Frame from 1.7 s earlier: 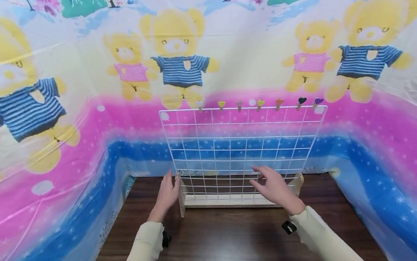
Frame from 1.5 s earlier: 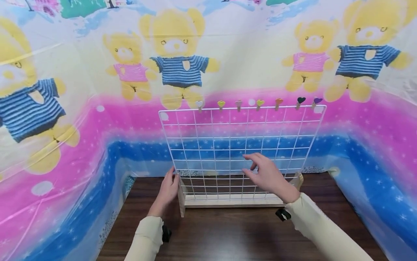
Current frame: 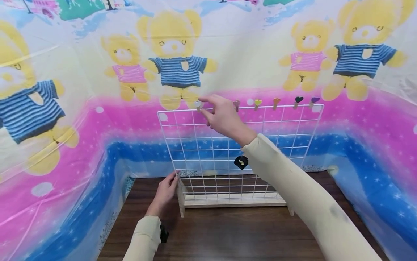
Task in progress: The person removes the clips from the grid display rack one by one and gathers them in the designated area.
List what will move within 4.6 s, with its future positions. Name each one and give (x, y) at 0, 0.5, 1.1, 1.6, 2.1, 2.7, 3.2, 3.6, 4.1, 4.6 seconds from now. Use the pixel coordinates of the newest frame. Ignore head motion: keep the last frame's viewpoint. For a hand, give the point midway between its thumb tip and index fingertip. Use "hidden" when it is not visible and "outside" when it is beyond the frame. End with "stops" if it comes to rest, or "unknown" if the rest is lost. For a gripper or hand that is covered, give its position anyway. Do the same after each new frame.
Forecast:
white heart clip: (198, 105) (198, 105) (198, 106) (202, 112) (209, 136) (218, 160) (221, 182) (221, 200) (219, 214) (216, 226)
right hand: (195, 107) (191, 106) (193, 108) (196, 113) (204, 135) (211, 157) (215, 178) (215, 195) (213, 209) (212, 220)

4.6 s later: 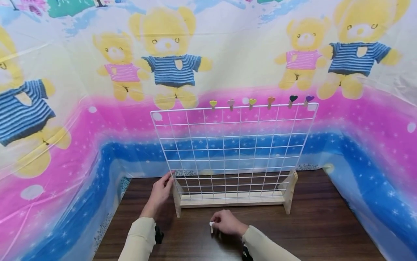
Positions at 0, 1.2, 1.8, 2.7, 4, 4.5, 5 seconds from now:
right hand: (207, 220) (205, 222) (208, 220) (216, 186) (213, 120) (207, 106) (204, 105)

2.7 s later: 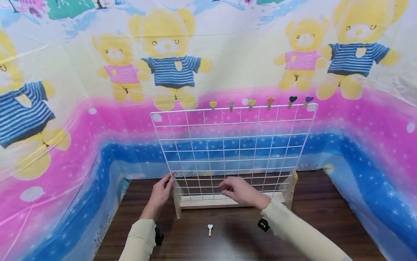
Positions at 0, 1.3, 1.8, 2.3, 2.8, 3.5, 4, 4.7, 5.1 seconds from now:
yellow heart clip: (213, 106) (213, 106) (213, 106) (212, 104) (213, 107) (219, 127) (224, 169) (225, 205) (224, 217)
right hand: (216, 187) (213, 121) (207, 107) (204, 106) (206, 109) (212, 127) (217, 166) (219, 200) (218, 212)

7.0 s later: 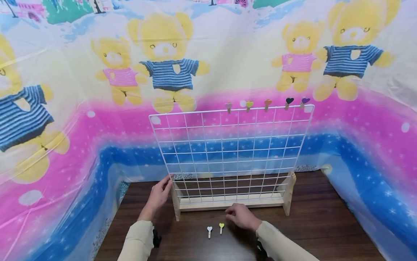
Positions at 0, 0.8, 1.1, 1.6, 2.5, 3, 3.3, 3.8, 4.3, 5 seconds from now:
pink heart clip: (229, 107) (229, 107) (229, 107) (229, 107) (229, 107) (228, 107) (228, 108) (227, 115) (230, 138) (233, 180)
right hand: (221, 210) (229, 178) (229, 162) (228, 128) (220, 106) (220, 109) (220, 109) (220, 114) (223, 136) (225, 175)

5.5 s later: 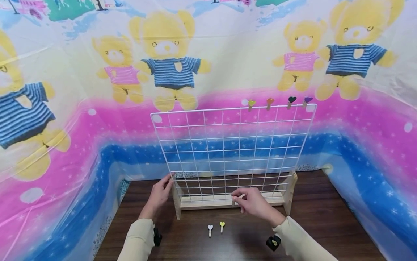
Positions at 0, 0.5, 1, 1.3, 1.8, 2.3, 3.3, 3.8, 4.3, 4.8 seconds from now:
pink heart clip: (234, 200) (234, 212) (234, 222) stops
right hand: (226, 195) (227, 208) (227, 214) (227, 216) (227, 217) (227, 217) (233, 206) (240, 185) (246, 157) (250, 127)

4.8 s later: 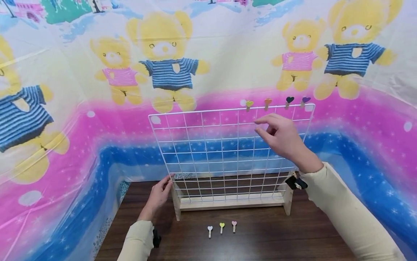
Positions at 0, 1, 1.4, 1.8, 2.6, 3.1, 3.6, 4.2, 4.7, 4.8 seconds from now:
yellow heart clip: (250, 105) (250, 105) (249, 105) (249, 106) (253, 121) (254, 142) (251, 167) (250, 188) (251, 199) (251, 201)
right hand: (248, 127) (240, 104) (239, 105) (240, 107) (246, 120) (245, 142) (242, 165) (241, 185) (242, 195) (242, 196)

